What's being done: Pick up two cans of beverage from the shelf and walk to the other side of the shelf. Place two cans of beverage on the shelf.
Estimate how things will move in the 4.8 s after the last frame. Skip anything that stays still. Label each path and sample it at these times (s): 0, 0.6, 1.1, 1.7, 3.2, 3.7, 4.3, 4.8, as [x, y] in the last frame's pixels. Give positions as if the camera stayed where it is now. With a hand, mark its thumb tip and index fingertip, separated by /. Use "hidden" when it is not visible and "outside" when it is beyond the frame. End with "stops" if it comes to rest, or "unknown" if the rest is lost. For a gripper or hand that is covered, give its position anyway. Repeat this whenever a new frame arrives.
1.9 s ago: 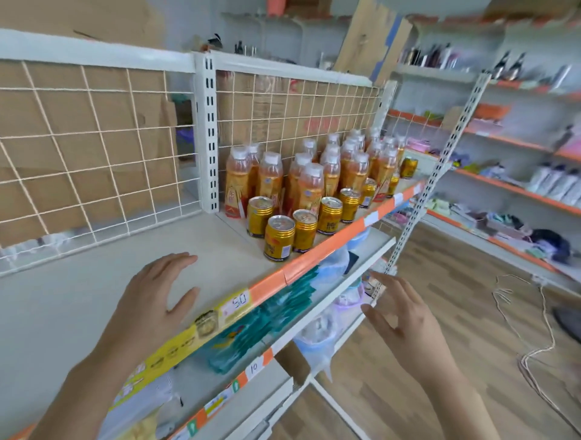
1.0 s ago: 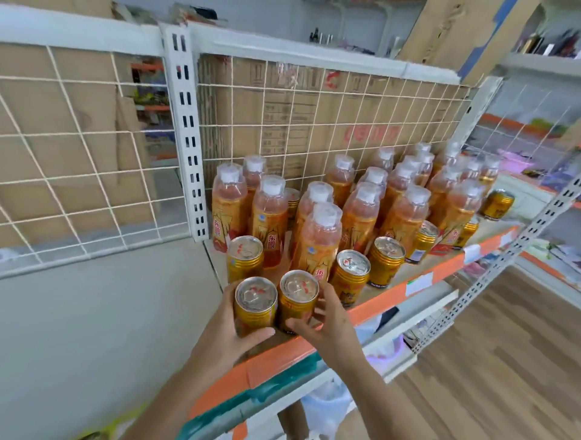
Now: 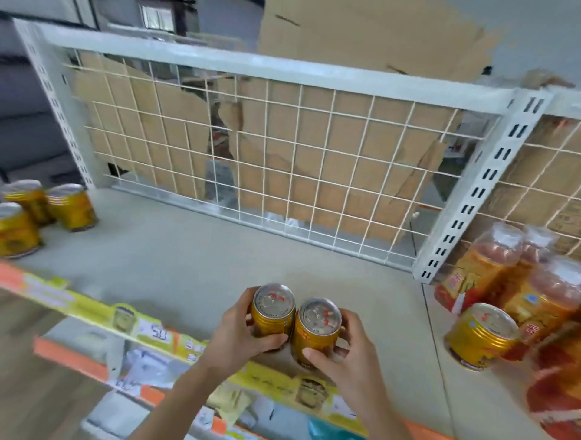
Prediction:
gold drink can: [272, 311] [101, 249] [36, 239] [40, 239] hidden hidden hidden hidden
gold drink can: [317, 331] [144, 252] [85, 230] [66, 215] stops
gold drink can: [480, 336] [480, 336] [480, 336] [480, 336] [480, 336] [480, 336] [471, 330] [377, 336]
left hand: [288, 344]/[275, 297] [112, 265]/[101, 222] [35, 249]/[35, 230] [34, 249]/[32, 228] [324, 372]/[336, 335] [479, 347]/[469, 298] [490, 357]/[475, 305] [393, 363]/[383, 311]
right hand: [300, 356]/[324, 315] [132, 272]/[151, 237] [77, 246]/[94, 216] [62, 232]/[93, 204] outside outside outside outside

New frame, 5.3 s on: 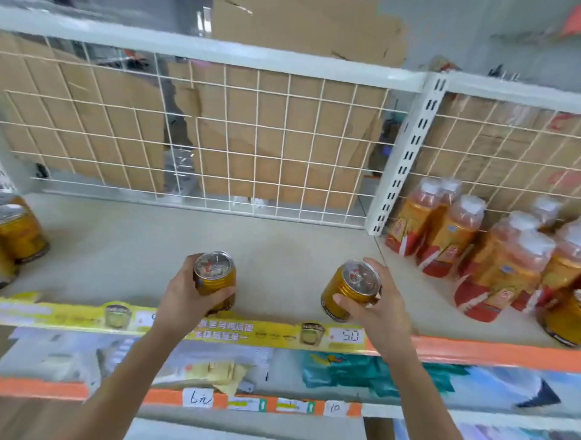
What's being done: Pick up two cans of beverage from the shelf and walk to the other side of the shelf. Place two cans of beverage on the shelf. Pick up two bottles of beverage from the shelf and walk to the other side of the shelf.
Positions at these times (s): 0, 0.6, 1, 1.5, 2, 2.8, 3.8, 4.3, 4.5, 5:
gold drink can: [214, 279] [75, 255] [39, 255] [30, 256] [26, 255] stops
gold drink can: [350, 290] [146, 250] [80, 237] [53, 227] [57, 231] stops
orange drink bottle with white cap: [452, 236] [452, 236] [452, 236] [452, 236] [452, 236] [452, 236] [452, 236] [450, 235] [449, 238] [430, 254]
orange drink bottle with white cap: [502, 277] [502, 277] [502, 277] [502, 277] [502, 277] [502, 277] [502, 277] [498, 272] [499, 273] [482, 274]
left hand: [234, 290]/[212, 258] [86, 264]/[79, 228] [33, 270]/[37, 234] [28, 257]/[30, 234] [18, 259]/[29, 234] [162, 302]/[174, 281] [397, 240]/[395, 225] [486, 226]/[468, 185] [480, 234]/[467, 205] [463, 249]/[455, 216]
right hand: [333, 300]/[358, 262] [123, 261]/[147, 223] [56, 250]/[79, 215] [23, 209]/[75, 198] [79, 236]/[94, 216] [363, 367]/[382, 341] [558, 325]/[576, 308] [484, 263]/[533, 244] [477, 265]/[518, 257] [462, 279]/[479, 261]

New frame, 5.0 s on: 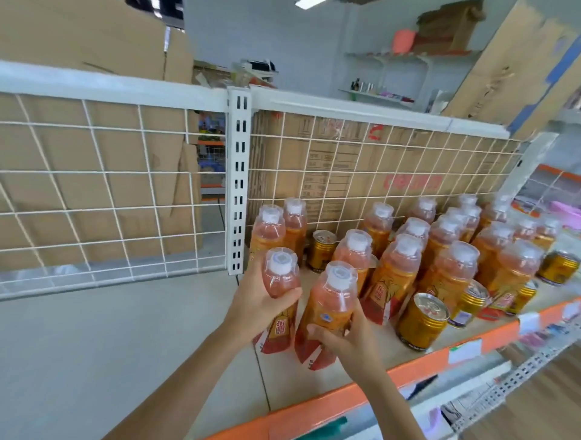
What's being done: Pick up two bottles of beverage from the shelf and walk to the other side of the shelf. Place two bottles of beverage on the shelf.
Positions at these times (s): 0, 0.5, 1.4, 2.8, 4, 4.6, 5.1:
orange drink bottle with white cap: [278, 299] [90, 368] outside outside stops
orange drink bottle with white cap: [327, 315] [151, 357] outside outside stops
orange drink bottle with white cap: [267, 233] [267, 233] [267, 233] [267, 233] [266, 249] [250, 268] [136, 334]
orange drink bottle with white cap: [352, 256] [352, 256] [352, 256] [352, 256] [344, 275] [315, 275] [206, 298]
left hand: [303, 291]/[288, 255] [106, 352]/[66, 318] outside outside [286, 251]/[265, 219] [271, 271]/[244, 238] [165, 333]/[116, 306]
right hand: [307, 328]/[330, 292] [128, 396]/[161, 325] outside outside [331, 271]/[365, 242] [301, 277]/[322, 248] [196, 314]/[198, 271]

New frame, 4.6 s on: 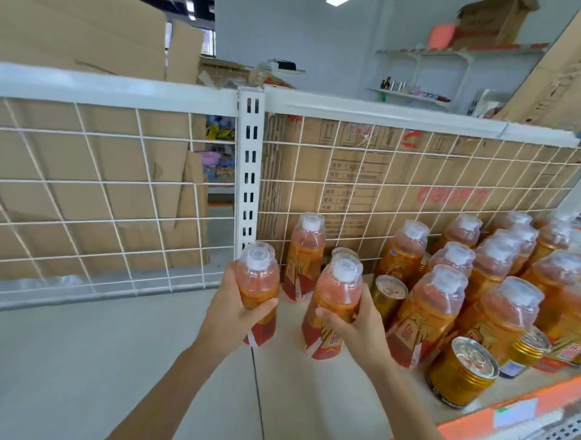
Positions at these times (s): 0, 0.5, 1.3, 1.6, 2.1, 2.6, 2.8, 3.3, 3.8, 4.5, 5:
orange drink bottle with white cap: [258, 293] [112, 382] outside outside outside outside stops
orange drink bottle with white cap: [332, 306] [202, 333] outside outside outside stops
orange drink bottle with white cap: [304, 257] [304, 257] [304, 257] [304, 257] [304, 257] [304, 257] [304, 257] [304, 257] [304, 258] [298, 287] [243, 362]
orange drink bottle with white cap: [427, 316] [427, 316] [427, 316] [427, 316] [427, 316] [427, 316] [427, 316] [427, 316] [419, 316] [394, 321] [318, 341]
left hand: [280, 300]/[252, 259] [148, 379]/[93, 345] outside outside outside outside outside/[138, 429] [307, 334]/[302, 296] [325, 247]/[300, 208] [322, 279]/[299, 244] [269, 354]/[245, 313]
right hand: [314, 309]/[341, 273] [187, 356]/[196, 298] outside outside outside [236, 395]/[234, 342] [363, 413]/[347, 355] [472, 352]/[475, 315] [419, 292]/[442, 253] [388, 309]/[409, 272] [312, 342]/[328, 297]

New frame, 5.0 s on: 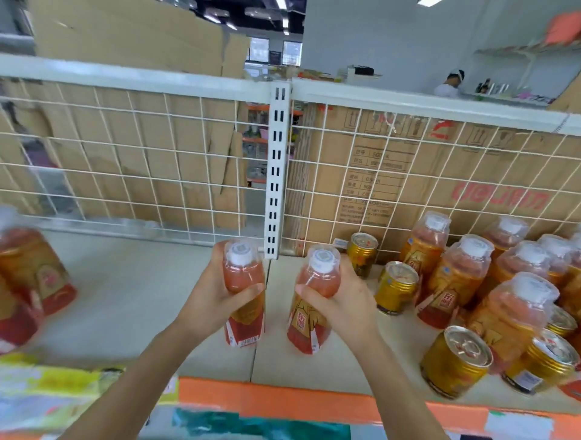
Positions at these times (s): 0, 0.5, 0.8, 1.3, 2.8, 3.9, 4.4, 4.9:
orange drink bottle with white cap: [244, 292] [111, 303] [44, 297] [40, 297] hidden hidden hidden [27, 294]
orange drink bottle with white cap: [314, 299] [187, 287] [120, 270] [74, 246] hidden hidden hidden [73, 246]
gold drink can: [396, 288] [396, 288] [396, 288] [396, 288] [396, 288] [395, 287] [362, 306] [232, 326]
gold drink can: [456, 361] [456, 361] [456, 361] [456, 361] [456, 361] [454, 357] [441, 362] [355, 359]
left hand: [261, 286]/[246, 248] [128, 287]/[92, 252] [56, 286]/outside [40, 282]/[24, 240] [301, 375]/[306, 327] [413, 299]/[398, 267] [379, 319]/[370, 284] [264, 332]/[232, 294]
right hand: [297, 285]/[322, 257] [156, 278]/[187, 246] [80, 259]/[118, 229] [26, 243]/[74, 217] outside [424, 342]/[483, 337] [408, 361]/[457, 347] [325, 368]/[364, 334]

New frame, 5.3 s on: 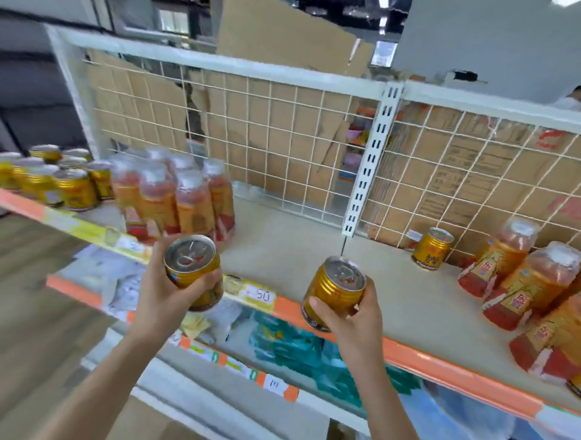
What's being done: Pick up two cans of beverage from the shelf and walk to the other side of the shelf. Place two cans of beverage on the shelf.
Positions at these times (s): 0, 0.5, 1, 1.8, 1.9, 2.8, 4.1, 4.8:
gold drink can: [193, 270] outside outside outside outside [106, 166] [28, 155] hidden
gold drink can: [333, 293] [142, 275] [33, 237] [90, 188] [86, 187] [69, 180] [13, 175] hidden
left hand: [219, 279]/[197, 242] outside outside outside [14, 149]/[20, 127] [117, 182]/[137, 165] [34, 218]/[87, 217] [192, 287]/[233, 278]
right hand: [306, 302]/[339, 272] [109, 295]/[153, 250] outside/[73, 219] [78, 204]/[100, 179] [70, 201]/[99, 179] [52, 179]/[118, 185] [9, 305]/[79, 305] outside

